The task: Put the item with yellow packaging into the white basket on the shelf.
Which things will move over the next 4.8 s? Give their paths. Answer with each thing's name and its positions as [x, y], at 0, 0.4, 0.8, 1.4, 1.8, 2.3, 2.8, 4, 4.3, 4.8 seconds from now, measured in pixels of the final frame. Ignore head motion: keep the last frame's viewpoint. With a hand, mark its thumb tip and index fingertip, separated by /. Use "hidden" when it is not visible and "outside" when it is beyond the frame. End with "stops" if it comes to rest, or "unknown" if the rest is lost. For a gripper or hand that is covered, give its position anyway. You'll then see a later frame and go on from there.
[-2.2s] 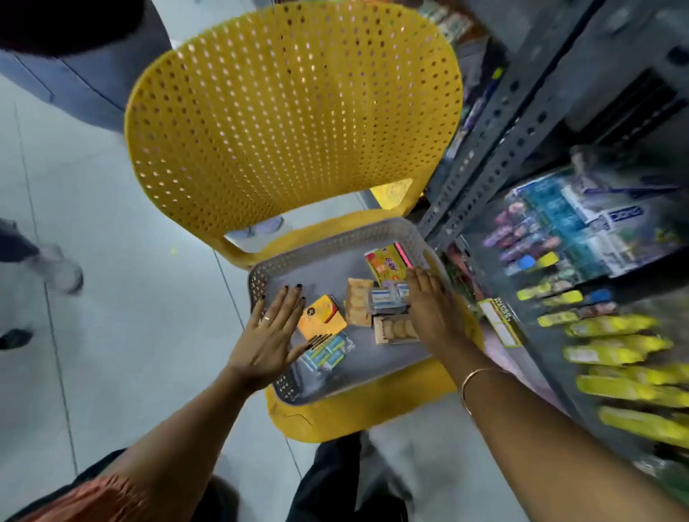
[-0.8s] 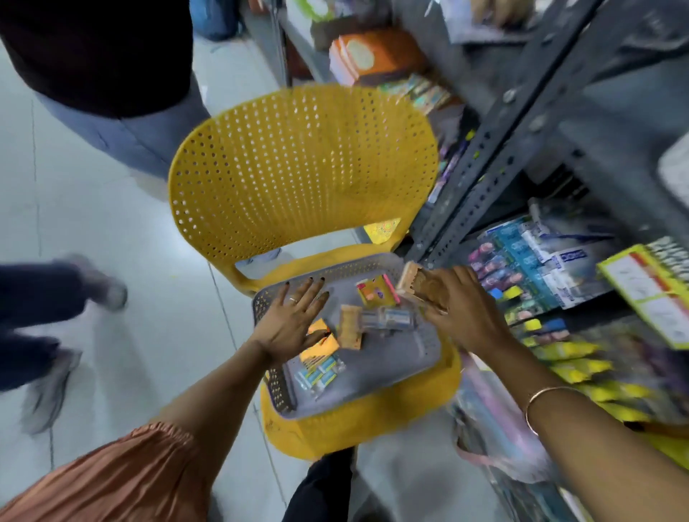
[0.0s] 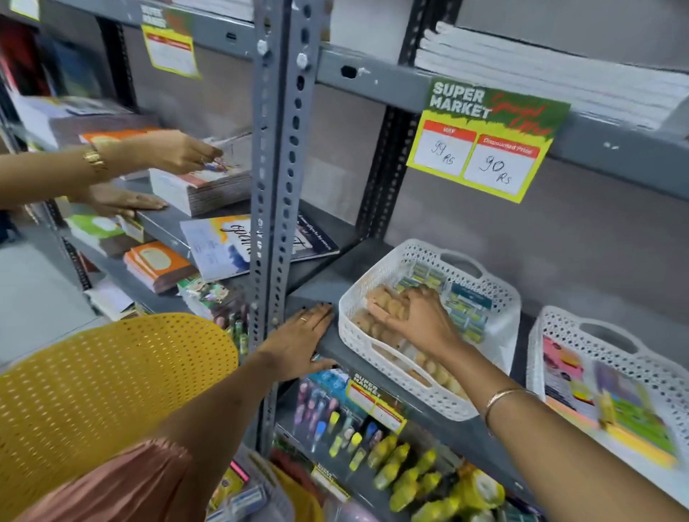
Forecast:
brown biscuit-shaped eraser pack: [388, 307] [375, 318] [376, 319] [382, 322] stops
yellow biscuit-shaped eraser pack: outside outside outside outside outside outside outside [419, 307] [447, 355] [438, 361]
left hand: [338, 359]/[332, 305] [339, 358]/[331, 310] [341, 357]/[335, 305] [194, 465]/[186, 425] outside outside outside [342, 368]/[331, 306] [343, 366]/[334, 310] [341, 360]/[327, 321]
right hand: [375, 311]/[400, 302] [361, 334]/[381, 297] [368, 337]/[384, 300] [248, 396]/[254, 381] outside outside/[210, 516] outside [413, 321]/[416, 289] [435, 366]/[440, 331] [427, 378]/[430, 339]

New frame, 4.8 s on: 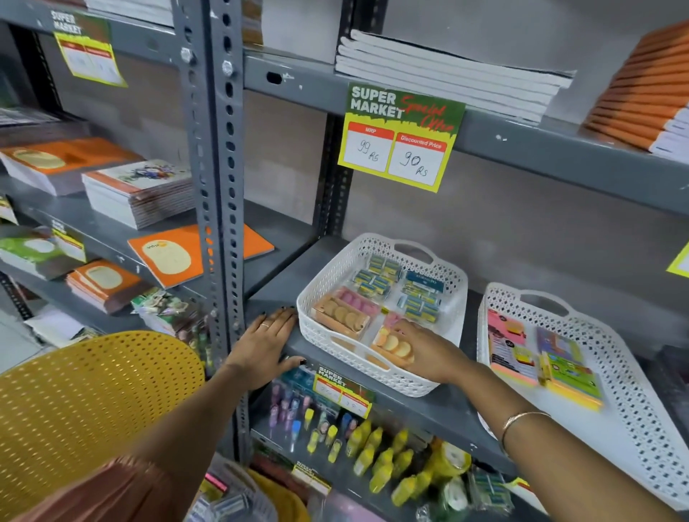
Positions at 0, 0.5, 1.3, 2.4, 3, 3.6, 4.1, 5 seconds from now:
orange sticky note pack: outside outside outside outside outside [334, 332] [567, 367] [522, 406]
left hand: [304, 356]/[288, 320] [302, 359]/[289, 319] [157, 496]/[142, 459] outside outside [275, 370]/[252, 345] [490, 449]/[466, 411] [474, 443]/[453, 404]
right hand: [386, 361]/[387, 325] [385, 363]/[387, 327] [227, 450]/[225, 421] outside outside/[168, 521] [329, 363]/[338, 300] [554, 397]/[567, 345] [523, 431]/[512, 379]

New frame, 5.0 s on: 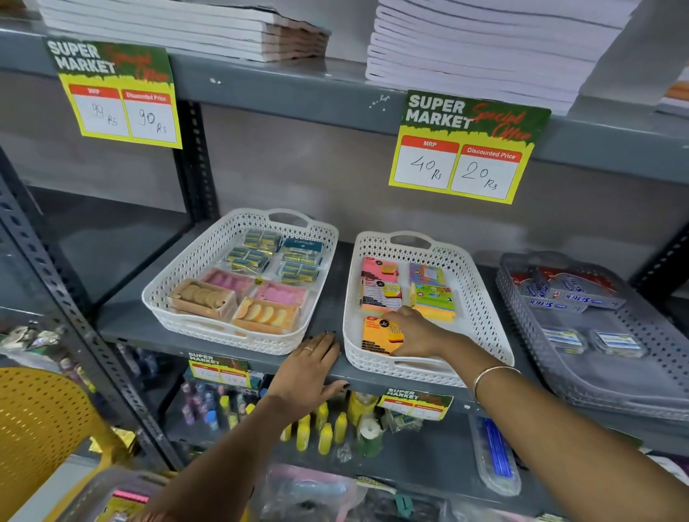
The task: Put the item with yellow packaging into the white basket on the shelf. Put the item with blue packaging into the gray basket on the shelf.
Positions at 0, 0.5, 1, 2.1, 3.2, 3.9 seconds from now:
blue-green striped eraser packet: hidden hidden hidden outside [58, 468] [245, 266]
left hand: [346, 378]/[332, 350] [347, 378]/[334, 347] [311, 406]/[305, 371] outside [36, 518]/[29, 510] [163, 344]/[150, 315]
right hand: [389, 355]/[381, 314] [387, 355]/[382, 316] [337, 290]/[343, 272] outside [73, 488]/[85, 448] [240, 290]/[257, 263]

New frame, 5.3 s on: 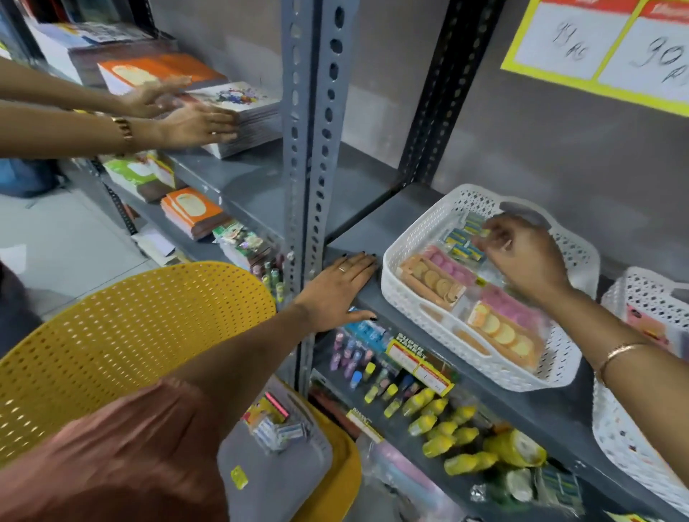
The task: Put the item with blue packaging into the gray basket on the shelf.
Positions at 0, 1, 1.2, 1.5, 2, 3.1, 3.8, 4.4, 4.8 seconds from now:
clear pin box with blue label: [291, 433] [284, 436] [283, 436] [281, 437] [273, 412] outside outside outside outside
left hand: [374, 313]/[370, 263] outside outside outside [227, 508]/[210, 469] outside outside outside outside
right hand: [467, 240]/[476, 230] [290, 442]/[275, 418] [290, 441]/[275, 417] [294, 442]/[282, 421] [278, 424]/[273, 390] outside outside outside outside

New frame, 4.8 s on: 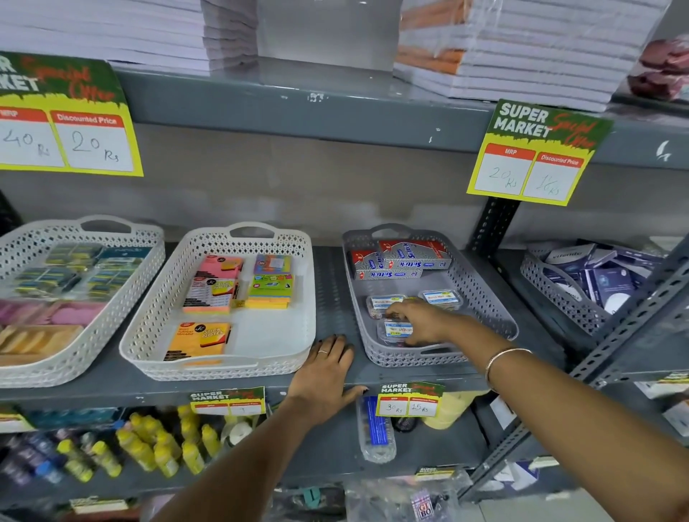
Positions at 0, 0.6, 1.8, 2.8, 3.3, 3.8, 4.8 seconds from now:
clear pin box with blue label: outside outside outside outside [136, 227] [409, 275] [447, 325]
left hand: [365, 379]/[354, 336] [168, 464]/[165, 429] outside outside [133, 387]/[128, 338] [371, 382]/[358, 342] [369, 386]/[344, 364]
right hand: [402, 343]/[388, 313] [141, 299]/[135, 293] outside outside [118, 250]/[143, 218] [409, 295]/[416, 274] [453, 337]/[442, 308]

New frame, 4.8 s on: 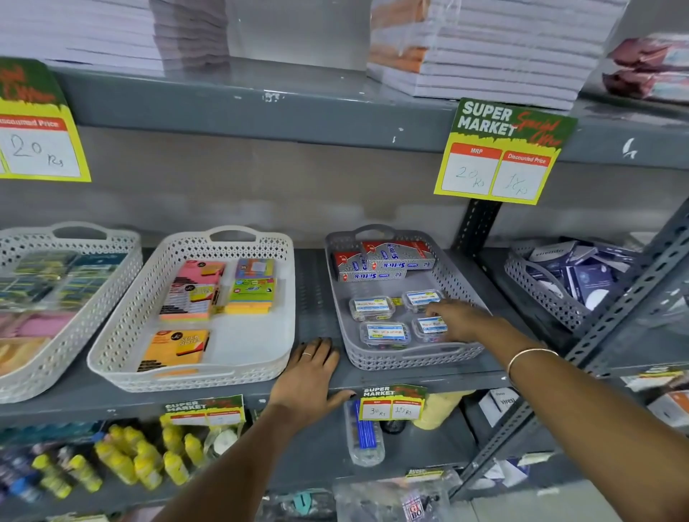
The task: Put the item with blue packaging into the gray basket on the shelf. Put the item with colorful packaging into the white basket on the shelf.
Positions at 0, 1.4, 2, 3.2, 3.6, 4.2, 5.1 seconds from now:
clear pin box with blue label: [431, 326] hidden hidden hidden hidden hidden [407, 327]
yellow and pink sticky note pack: outside outside outside outside outside [124, 246] [245, 341]
left hand: [351, 391]/[327, 368] outside outside outside outside [52, 359]/[58, 326] [129, 384]/[120, 374]
right hand: [437, 338]/[425, 309] outside outside outside outside [121, 273]/[139, 225] [249, 359]/[243, 317]

